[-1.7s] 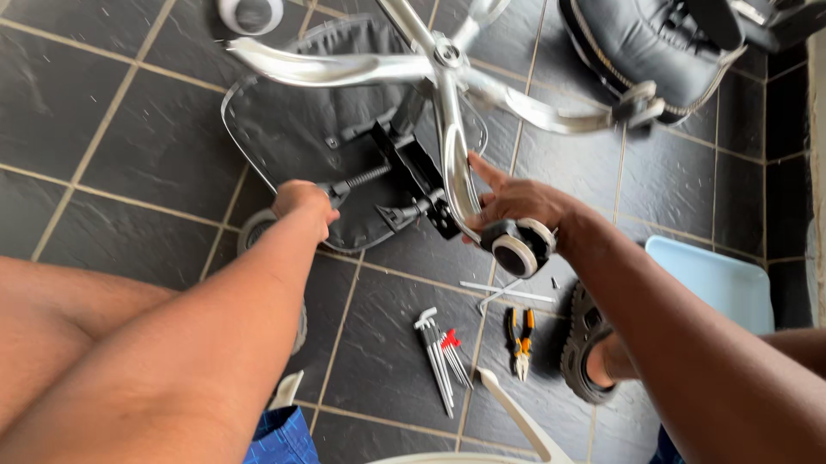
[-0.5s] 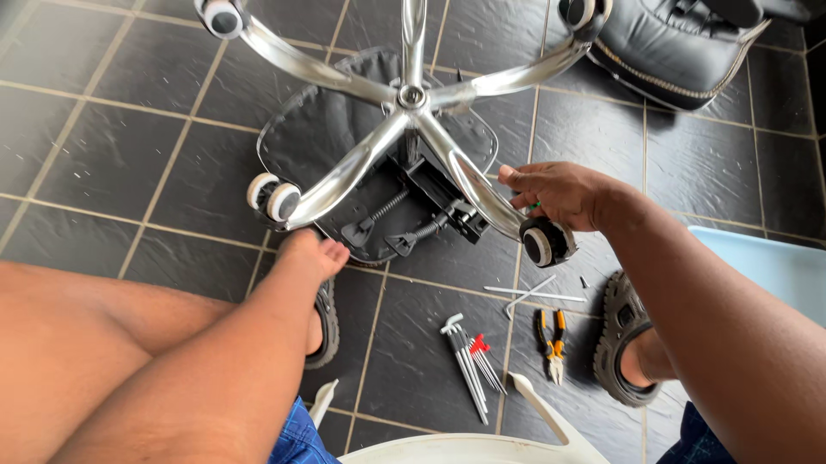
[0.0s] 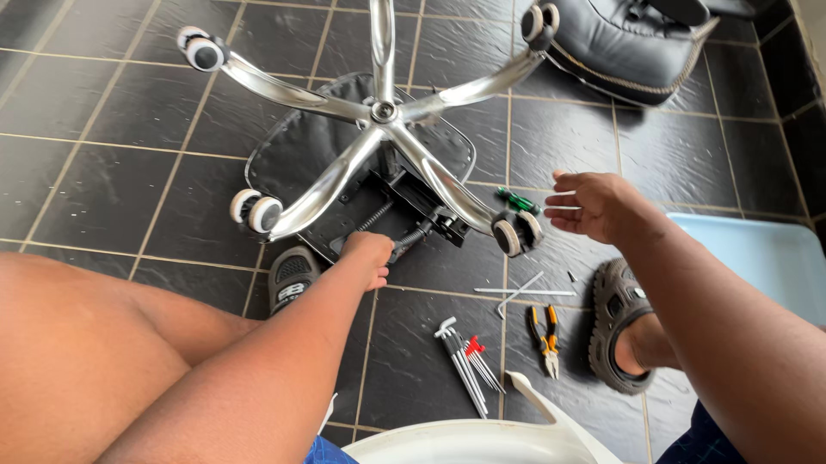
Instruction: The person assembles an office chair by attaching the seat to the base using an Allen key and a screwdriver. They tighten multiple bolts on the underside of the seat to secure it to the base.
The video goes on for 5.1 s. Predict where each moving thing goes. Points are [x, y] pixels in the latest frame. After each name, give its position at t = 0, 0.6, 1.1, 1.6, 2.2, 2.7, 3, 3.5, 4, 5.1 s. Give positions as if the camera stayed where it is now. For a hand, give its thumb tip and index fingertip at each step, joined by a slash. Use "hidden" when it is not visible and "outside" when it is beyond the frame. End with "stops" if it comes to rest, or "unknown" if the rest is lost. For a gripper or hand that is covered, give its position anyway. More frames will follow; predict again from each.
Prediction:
green and black screwdriver handle: [518, 201] [518, 201] hidden hidden [520, 227] [543, 270] [608, 242] [618, 201] outside outside
silver L-shaped Allen key: [518, 293] [518, 293] [522, 293] [523, 291] [484, 270] [506, 292] [569, 242] [572, 199] hidden outside
small metal bolt: [572, 276] [572, 278] [572, 279] [547, 264] hidden hidden hidden hidden hidden hidden
left hand: [391, 246]/[384, 253] [486, 309]/[476, 313] [503, 312]/[494, 310] [510, 304]/[504, 306] [476, 295]/[469, 294] [510, 309]/[503, 304] [570, 272]/[565, 249] [597, 217]/[598, 217] outside outside
right hand: [556, 176]/[553, 187] [549, 278]/[546, 277] [562, 286]/[578, 280] [552, 258]/[556, 252] [519, 258]/[538, 260] [552, 279]/[549, 288] [619, 252]/[612, 262] [621, 222]/[613, 228] outside outside

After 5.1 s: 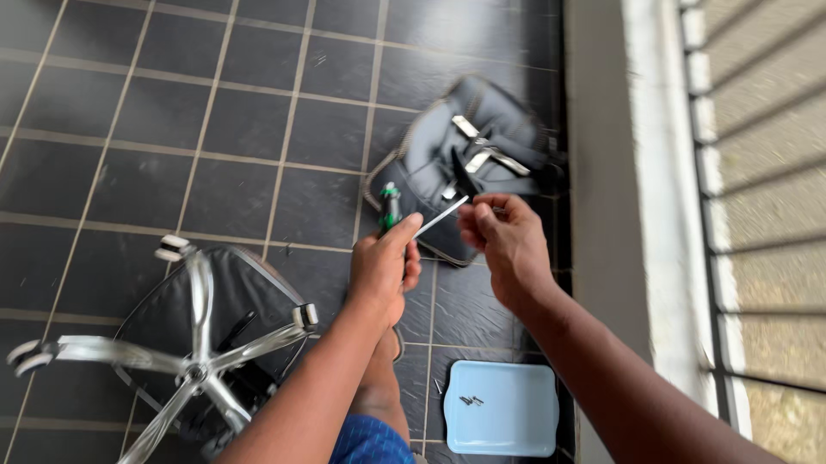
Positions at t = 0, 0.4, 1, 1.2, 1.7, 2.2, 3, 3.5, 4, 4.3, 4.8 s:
black padded chair seat: [213, 342] [213, 342] [213, 342] [213, 342] [213, 342] [213, 342] [213, 342] [213, 342] [213, 342] [213, 342] [220, 321]
green and black screwdriver handle: [391, 210] [255, 60] [1, 32] outside outside outside [78, 186] [161, 236] [201, 268] [197, 277] [216, 286]
silver L-shaped Allen key: [441, 215] [300, 57] outside outside outside outside [36, 194] [133, 250] [178, 282] [169, 287] [189, 294]
small metal bolt: hidden hidden hidden outside outside outside [17, 230] [75, 266] [121, 295] [144, 310] hidden
left hand: [416, 216]/[412, 240] [282, 61]/[284, 89] [27, 12]/[45, 32] outside outside outside [47, 178]/[63, 176] [146, 244]/[158, 238] [191, 272]/[200, 267] [190, 282]/[197, 276] [209, 288]/[215, 281]
right hand: [482, 198]/[473, 196] [320, 34]/[315, 37] outside outside outside outside [26, 224]/[18, 234] [121, 274]/[115, 278] [157, 300]/[152, 299] [153, 312]/[152, 316] [173, 266]/[166, 284]

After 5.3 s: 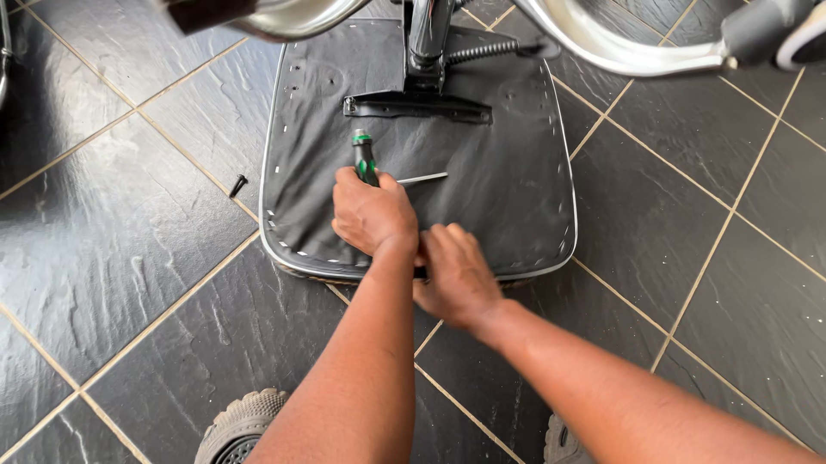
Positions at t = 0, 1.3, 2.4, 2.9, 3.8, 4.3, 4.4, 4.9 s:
black padded chair seat: [419, 148] [411, 154] [411, 154] [405, 158] [411, 179] [412, 175] stops
green and black screwdriver handle: [365, 159] [424, 144] [425, 144] [420, 145] [416, 154] stops
silver L-shaped Allen key: [422, 179] [447, 208] [447, 209] [445, 212] [436, 221] stops
left hand: [375, 172]/[359, 180] [415, 178]/[399, 118] [412, 181]/[403, 120] [411, 186]/[400, 123] [415, 195]/[380, 121] [416, 195]/[376, 119] [413, 193]/[378, 122] [409, 193]/[384, 125]
right hand: [405, 276]/[420, 257] [470, 132]/[481, 118] [473, 124]/[482, 120] [486, 143]/[485, 123] [480, 162]/[489, 130] [488, 167]/[488, 130] [487, 166]/[489, 128] [472, 155]/[487, 132]

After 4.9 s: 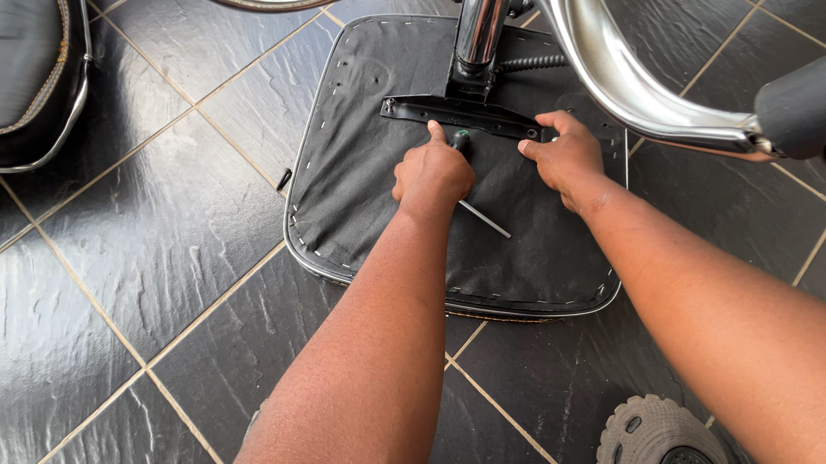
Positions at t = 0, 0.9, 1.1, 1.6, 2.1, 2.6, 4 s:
green and black screwdriver handle: [461, 140] [508, 155] [507, 153] [500, 142] [503, 149] [509, 153] [509, 163]
silver L-shaped Allen key: [484, 218] [486, 245] [485, 244] [489, 233] [491, 245] [495, 260] [488, 263]
left hand: [454, 187]/[430, 117] [473, 183]/[500, 134] [477, 181]/[498, 133] [472, 183]/[490, 136] [486, 168]/[491, 133] [492, 176]/[490, 133] [493, 198]/[491, 128]
right hand: [522, 146]/[540, 122] [530, 134]/[527, 122] [527, 141]/[507, 123] [524, 139]/[502, 122] [522, 143]/[505, 127] [520, 146]/[545, 118] [527, 116]/[534, 119]

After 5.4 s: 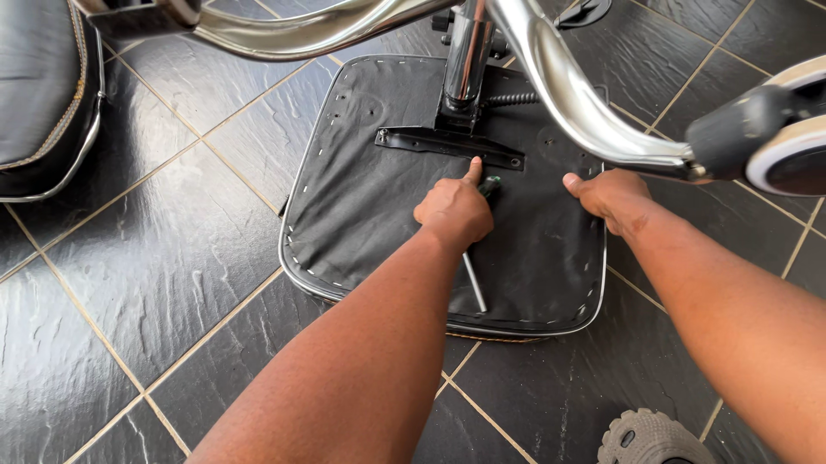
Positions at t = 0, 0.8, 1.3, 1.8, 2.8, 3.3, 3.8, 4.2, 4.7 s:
black padded chair seat: [448, 193] [376, 201] [380, 201] [394, 205] [346, 206] [341, 210] [346, 213] [342, 215] [339, 208]
green and black screwdriver handle: [489, 187] [432, 186] [396, 186] [403, 190] [349, 195] [358, 211] [361, 210] [358, 217] [359, 200]
silver L-shaped Allen key: [474, 281] [415, 281] [412, 284] [412, 285] [378, 278] [378, 286] [383, 286] [382, 293] [379, 281]
left hand: [474, 224]/[477, 155] [404, 214]/[399, 199] [394, 218]/[383, 179] [396, 225]/[393, 176] [369, 222]/[350, 203] [372, 237]/[353, 217] [377, 236]/[359, 212] [378, 235]/[360, 208] [367, 235]/[354, 209]
right hand: [565, 177]/[600, 207] [491, 229]/[513, 251] [546, 164]/[539, 161] [540, 164]/[540, 166] [504, 239]/[519, 245] [445, 192]/[455, 192] [379, 209]/[395, 205] [380, 208]/[389, 206] [412, 178]/[403, 165]

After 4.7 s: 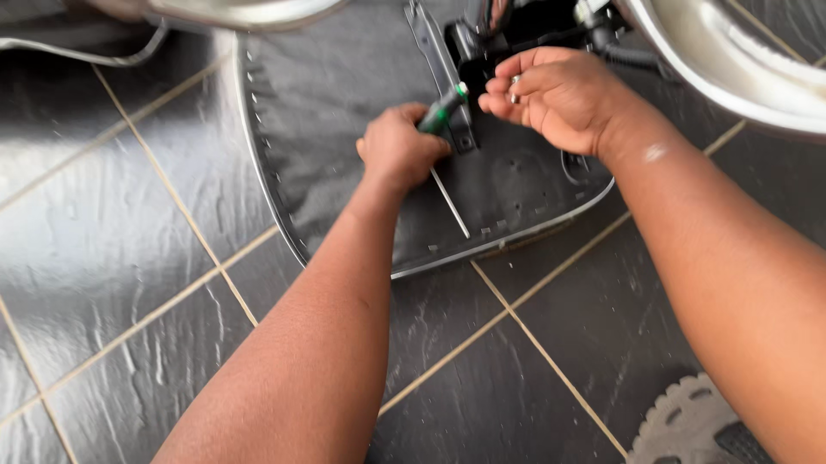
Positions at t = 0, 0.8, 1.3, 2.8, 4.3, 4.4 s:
green and black screwdriver handle: [443, 110] [403, 100] [417, 123] [421, 116] [358, 128] [358, 128]
silver L-shaped Allen key: [449, 202] [421, 180] [418, 182] [424, 188] [501, 75] [502, 73]
small metal bolt: [515, 89] [479, 100] [466, 137] hidden [472, 133] [470, 134]
left hand: [445, 150]/[435, 120] [405, 134]/[393, 132] [426, 141]/[377, 106] [422, 143]/[414, 105] [475, 141]/[465, 136] [475, 142]/[465, 136]
right hand: [510, 88]/[501, 72] [473, 105]/[465, 92] [464, 147]/[470, 132] [444, 144]/[488, 119] [474, 107]/[477, 106] [480, 104]/[482, 101]

